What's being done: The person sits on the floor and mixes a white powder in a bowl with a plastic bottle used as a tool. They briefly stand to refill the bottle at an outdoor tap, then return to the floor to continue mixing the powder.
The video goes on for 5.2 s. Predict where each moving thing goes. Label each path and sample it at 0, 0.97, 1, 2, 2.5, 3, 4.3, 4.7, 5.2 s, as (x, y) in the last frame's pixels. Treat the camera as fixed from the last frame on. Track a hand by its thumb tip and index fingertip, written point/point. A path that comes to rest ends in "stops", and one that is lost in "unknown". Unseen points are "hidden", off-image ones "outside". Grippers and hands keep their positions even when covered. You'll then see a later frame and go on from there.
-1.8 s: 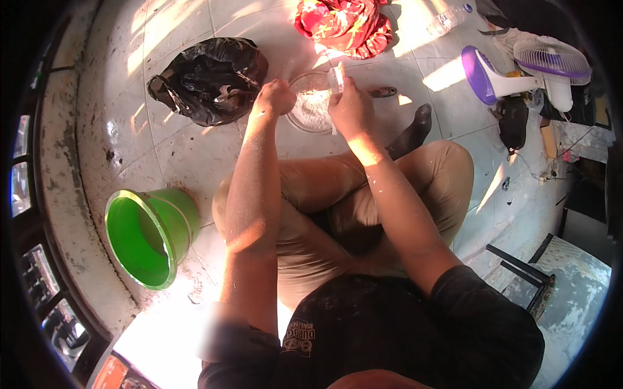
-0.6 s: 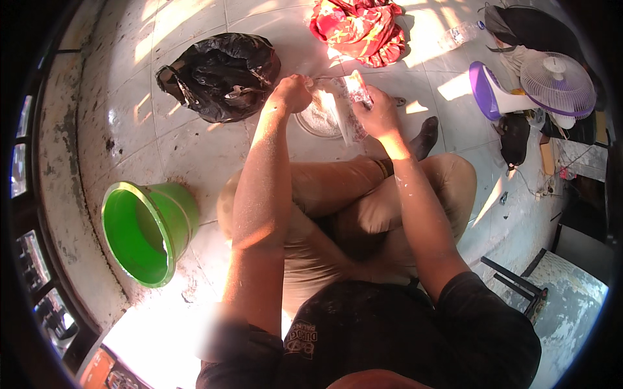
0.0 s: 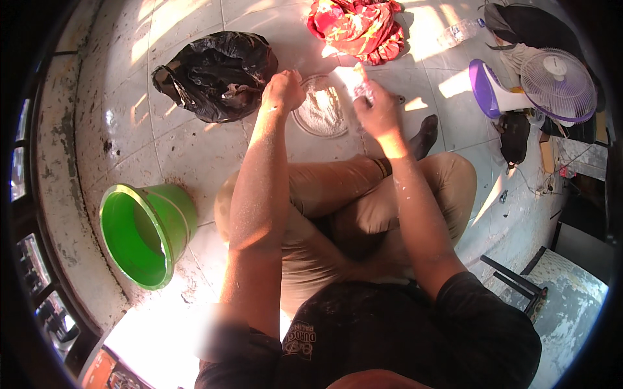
red and white powder packet: (358, 86) (316, 101) (316, 102) (337, 96) (363, 81) (206, 64) (223, 72) stops
clear plastic bottle with blue cap: (458, 34) (458, 34) (458, 34) (458, 34) (458, 34) (458, 34) (473, 29) (503, 41) (405, 34)
small clear plastic scoop: (303, 86) (296, 93) (294, 93) (300, 89) (306, 78) hidden (288, 72) (295, 67) (291, 57)
left hand: (293, 87)/(297, 79) (287, 92)/(291, 88) (284, 93)/(288, 88) (294, 96)/(299, 84) (312, 85)/(306, 73) (330, 70)/(325, 61) (300, 75)/(292, 70) (308, 72)/(300, 64) (302, 66)/(294, 56)
right hand: (359, 97)/(363, 90) (342, 110)/(336, 100) (340, 111)/(333, 101) (349, 101)/(344, 86) (374, 75)/(374, 66) (201, 60)/(201, 49) (449, 26)/(458, 26) (486, 36)/(476, 22) (387, 49)/(384, 17)

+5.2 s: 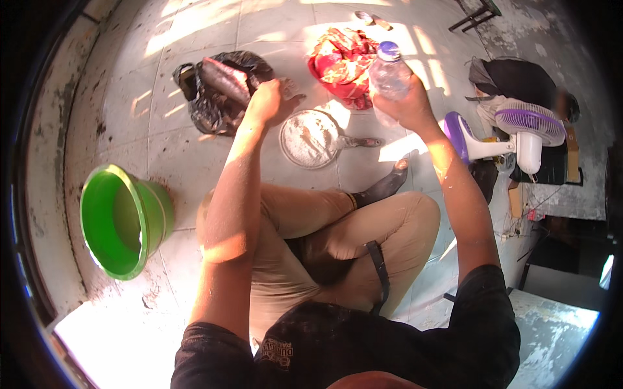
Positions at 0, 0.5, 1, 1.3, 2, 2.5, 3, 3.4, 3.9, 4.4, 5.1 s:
clear plastic bottle with blue cap: (389, 82) (347, 137) (345, 134) (354, 137) (362, 138) (360, 139) (360, 138) (355, 138) (358, 137) (359, 133) (367, 127)
left hand: (297, 99)/(292, 88) (290, 122)/(286, 101) (284, 115)/(284, 113) (284, 115)/(285, 111) (296, 122)/(291, 98) (295, 117)/(290, 104) (299, 118)/(292, 106) (299, 118)/(292, 106) (303, 118)/(293, 105) stops
right hand: (373, 94)/(376, 67) (362, 145)/(356, 124) (363, 133)/(355, 122) (365, 135)/(358, 126) (363, 146)/(358, 135) (366, 151)/(359, 140) (365, 152)/(359, 139) (366, 154)/(357, 138) (367, 153)/(358, 138) (367, 150)/(363, 138) (369, 144)/(366, 133)

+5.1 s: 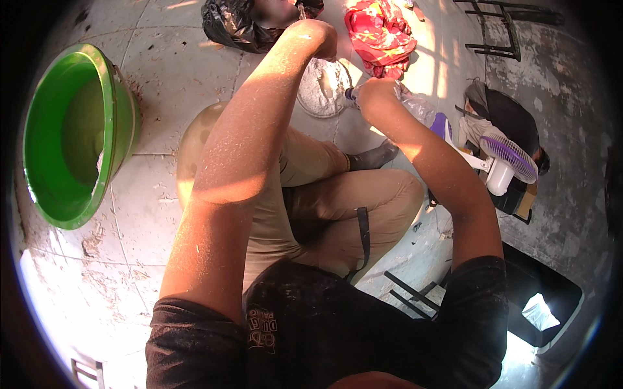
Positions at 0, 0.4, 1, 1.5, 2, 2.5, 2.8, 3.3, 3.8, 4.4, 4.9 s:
clear plastic bottle with blue cap: (401, 101) (402, 100) (403, 98) (403, 97) (400, 106) (395, 109) (394, 108) (392, 110) (397, 108) (398, 99) (394, 113)
left hand: (331, 61)/(319, 46) (328, 56)/(321, 48) (333, 59)/(317, 50) (331, 59)/(316, 49) (315, 49)/(311, 51) (305, 42)/(305, 44) (298, 41)/(300, 43) (295, 41)/(295, 45) (296, 43)/(299, 47) (311, 50)/(304, 44) (311, 50)/(302, 42)
right hand: (378, 114)/(376, 102) (380, 112)/(378, 100) (379, 107)/(376, 96) (378, 103)/(377, 96) (373, 113)/(372, 105) (367, 119)/(365, 107) (368, 118)/(366, 106) (364, 119)/(361, 110) (373, 114)/(371, 105) (370, 106)/(366, 95) (367, 118)/(364, 112)

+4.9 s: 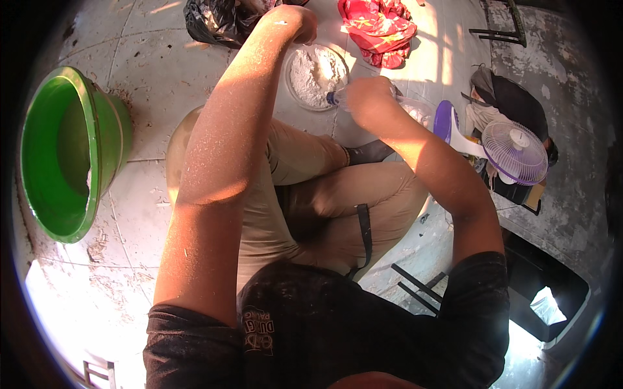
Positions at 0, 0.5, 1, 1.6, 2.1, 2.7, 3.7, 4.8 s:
clear plastic bottle with blue cap: (393, 103) (391, 85) (393, 103) (396, 84) (390, 99) (397, 92) (397, 93) (390, 96)
right hand: (365, 110)/(362, 103) (359, 95)/(355, 84) (366, 112)/(364, 104) (366, 88)/(365, 82) (362, 105)/(359, 100) (378, 95)/(378, 90) (376, 96)/(373, 89) (376, 99)/(371, 94)

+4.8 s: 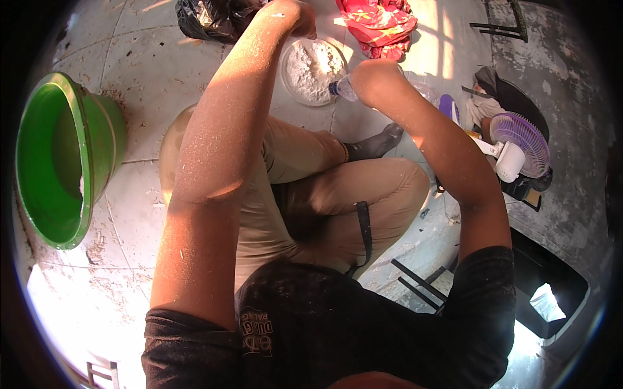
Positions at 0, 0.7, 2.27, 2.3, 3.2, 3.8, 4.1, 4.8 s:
clear plastic bottle with blue cap: (391, 91) (380, 81) (444, 86) stops
putty knife with dark handle: (345, 90) (345, 90) (345, 90) (345, 90) (354, 103) (346, 115) (329, 116) (326, 90)
left hand: (309, 40)/(293, 34) (310, 40)/(294, 34) (273, 44)/(273, 38) (273, 44)/(271, 40) (278, 42)/(277, 32) (275, 38)/(275, 35) stops
right hand: (376, 94)/(372, 89) (380, 90)/(376, 73) (385, 105)/(389, 94) (377, 103)/(382, 88) (367, 117)/(375, 105) (353, 128)/(365, 122) (330, 131)/(345, 126) (324, 97)/(340, 92)

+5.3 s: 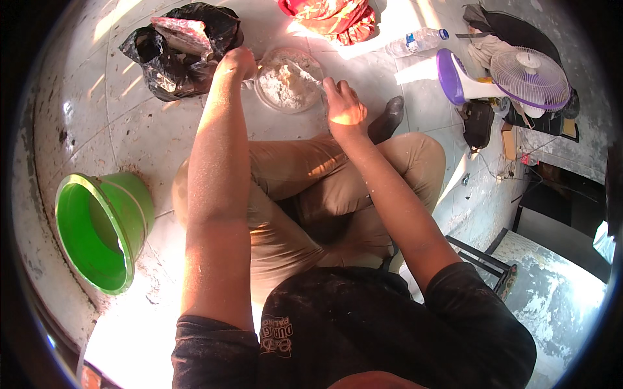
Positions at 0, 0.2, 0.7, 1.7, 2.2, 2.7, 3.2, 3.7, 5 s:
putty knife with dark handle: (316, 82) (320, 85) (342, 93) (321, 46) (281, 56) (310, 59) (290, 67) (282, 69) (334, 62)
left hand: (246, 66)/(246, 63) (248, 66)/(247, 62) (247, 67)/(249, 61) (252, 70)/(255, 47) (255, 65)/(257, 50) (255, 64)/(254, 58) (250, 67)/(250, 64) (250, 67)/(249, 63) (257, 65)/(257, 63)
right hand: (332, 97)/(328, 84) (328, 98)/(333, 85) (348, 97)/(358, 102) (335, 38)/(332, 35) (301, 53)/(306, 53) (323, 62)/(323, 61) (306, 71)/(309, 71) (300, 74)/(304, 72) (349, 66)/(347, 59)

